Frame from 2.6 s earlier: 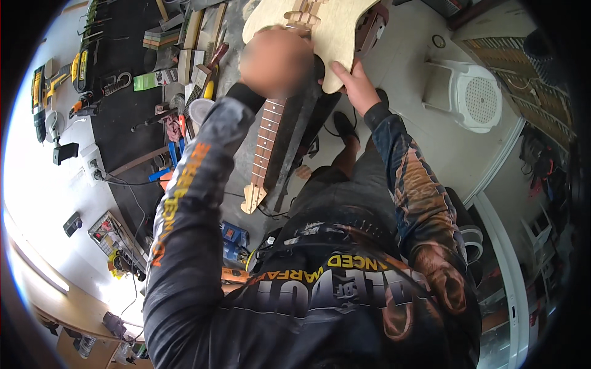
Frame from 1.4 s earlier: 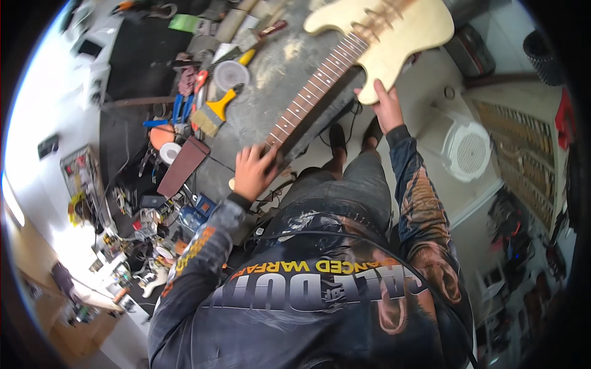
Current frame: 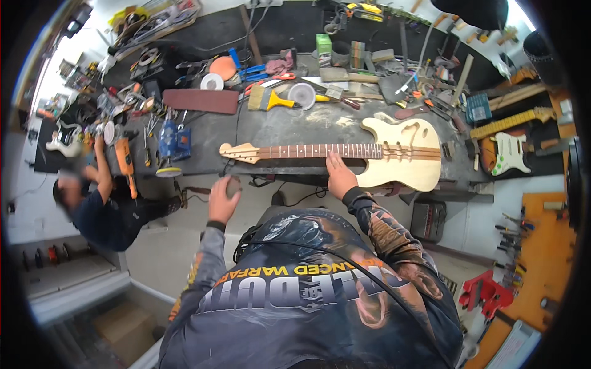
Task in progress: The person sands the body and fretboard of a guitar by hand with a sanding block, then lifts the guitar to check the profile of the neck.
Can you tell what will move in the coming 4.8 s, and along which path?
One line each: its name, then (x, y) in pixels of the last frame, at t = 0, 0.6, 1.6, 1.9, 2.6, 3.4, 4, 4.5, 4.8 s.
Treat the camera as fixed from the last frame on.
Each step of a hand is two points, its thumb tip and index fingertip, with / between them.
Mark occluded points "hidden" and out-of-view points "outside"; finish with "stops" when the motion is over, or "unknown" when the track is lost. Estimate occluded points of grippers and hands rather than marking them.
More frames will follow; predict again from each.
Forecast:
unfinished wooden electric guitar: (346, 150) (346, 150) (346, 150) (346, 150) (346, 150) (360, 152) (356, 148) (523, 164) (513, 149)
brown sanding block: (233, 187) (272, 118) stops
left hand: (239, 193)/(228, 178) (301, 174)/(314, 154) (308, 175)/(307, 150) unknown
right hand: (331, 177)/(327, 158) (360, 222)/(362, 214) (376, 164)/(369, 152) (374, 162)/(367, 152) (375, 167)/(369, 156) (330, 158)/(325, 151) (351, 161)/(351, 144) (450, 205)/(468, 157) (460, 161)/(471, 147)

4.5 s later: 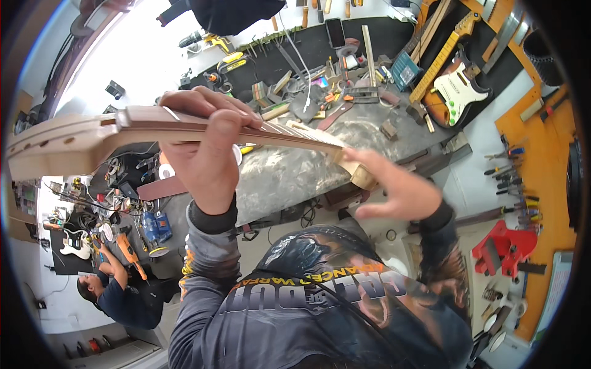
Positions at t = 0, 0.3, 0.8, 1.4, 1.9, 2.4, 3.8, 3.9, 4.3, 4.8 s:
unfinished wooden electric guitar: (286, 137) (332, 113) (277, 146) (248, 188) (242, 218) (240, 225) (242, 211) (241, 213) (237, 212) (233, 210)
left hand: (232, 119)/(207, 111) (222, 68)/(219, 69) (120, 204)/(151, 200) (191, 235)/(200, 218) (225, 251)/(214, 233) (234, 255)/(214, 241) (219, 246)/(186, 244) (219, 246)/(185, 244) (181, 236)/(173, 238) (207, 227)/(173, 225)
right hand: (351, 202)/(337, 145) (358, 147)/(366, 125) (295, 122)/(298, 98) (314, 155)/(317, 119) (326, 175)/(328, 142) (338, 185)/(343, 158) (339, 182)/(343, 158) (340, 181)/(343, 157) (339, 188)/(342, 166) (340, 181)/(342, 160)

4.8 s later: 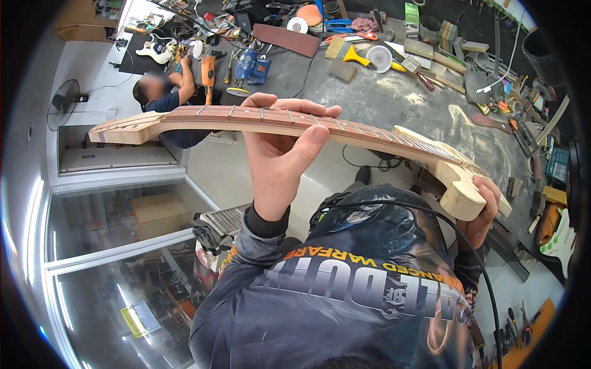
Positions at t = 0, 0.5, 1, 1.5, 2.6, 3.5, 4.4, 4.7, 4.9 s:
unfinished wooden electric guitar: (368, 137) (372, 135) (370, 134) (373, 128) (350, 116) (362, 110) (377, 121) (364, 115) (406, 136)
brown sanding block: (343, 71) (343, 71) (343, 71) (343, 71) (343, 71) (314, 97) (324, 96) (327, 95) (330, 95)
left hand: (321, 127)/(277, 92) (326, 131)/(281, 91) (319, 133)/(273, 92) (310, 113)/(281, 88) (336, 95)/(337, 76) (322, 126)/(318, 93) (315, 104)/(329, 69) (250, 102)/(257, 77) (344, 105)/(356, 82)
right hand: (460, 193)/(483, 185) (463, 190)/(484, 181) (462, 189)/(481, 177) (458, 190)/(469, 168) (367, 103)/(380, 136) (370, 100)/(383, 132) (382, 104)/(392, 138) stops

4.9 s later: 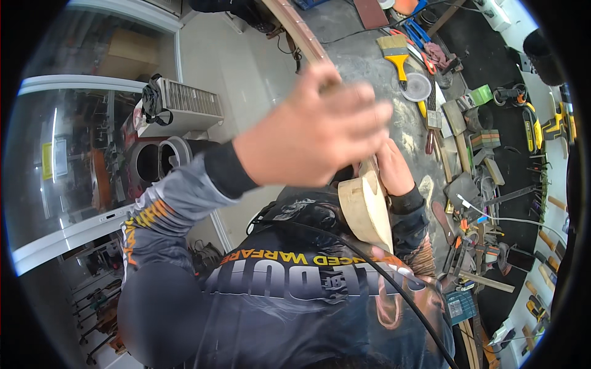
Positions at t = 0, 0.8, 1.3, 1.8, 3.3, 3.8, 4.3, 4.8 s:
unfinished wooden electric guitar: (368, 171) (363, 109) (371, 104) (382, 105) (401, 120) (405, 142) (374, 110) (368, 129)
brown sanding block: (331, 90) (185, 37) (180, 45) (198, 38) outside (389, 59) outside outside
left hand: (338, 105)/(370, 100) (152, 42)/(184, 7) (155, 61)/(190, 15) (182, 59)/(213, 11) (359, 13)/outside (355, 62)/(395, 18) outside outside
right hand: (377, 126)/(358, 160) (328, 4)/(297, 26) (367, 13)/(313, 16) (384, 19)/(329, 27) (394, 18)/(376, 14) (396, 8)/(358, 15) (357, 3)/(322, 23) (329, 13)/(299, 23)

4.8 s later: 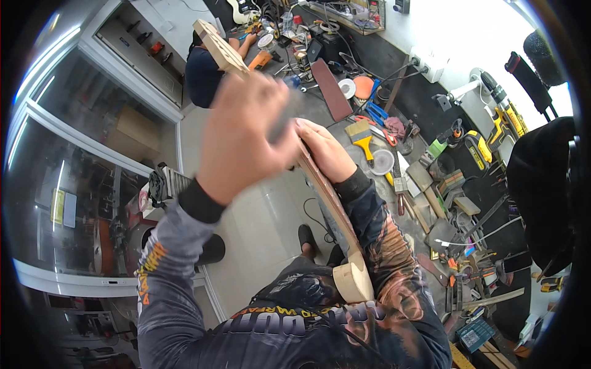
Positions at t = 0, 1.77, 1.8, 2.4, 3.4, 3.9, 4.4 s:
unfinished wooden electric guitar: (331, 203) (348, 211) (353, 223) (354, 223) (347, 181) (353, 183) (336, 143)
brown sanding block: (283, 115) (337, 175) (338, 176) (336, 184) (217, 136) (230, 143) (349, 211)
left hand: (279, 123)/(278, 86) (312, 177)/(336, 158) (316, 183)/(341, 167) (311, 191)/(334, 179) (199, 136)/(198, 109) (211, 136)/(215, 118) (339, 211)/(357, 189)
right hand: (293, 126)/(276, 135) (315, 122)/(292, 119) (315, 121)/(293, 118) (320, 121)/(296, 115) (344, 215)/(346, 189) (356, 223)/(356, 207) (355, 224)/(353, 206)

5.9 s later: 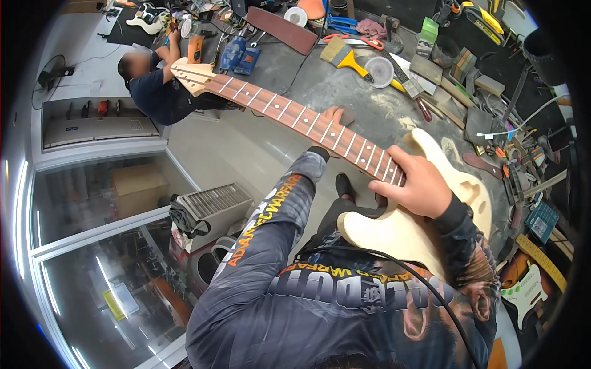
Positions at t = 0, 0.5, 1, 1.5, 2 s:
unfinished wooden electric guitar: (356, 149) (344, 154) (307, 181) (272, 200) (300, 182)
brown sanding block: (344, 117) (340, 121) (333, 128) stops
left hand: (345, 131)/(341, 109) (257, 125)/(261, 97) (184, 179)/(190, 124) (181, 238)/(167, 169) (223, 190)/(218, 150)
right hand: (374, 188)/(389, 165) (390, 210)/(409, 176) (377, 229)/(386, 187) (352, 227)/(352, 191) (339, 168)/(330, 161)

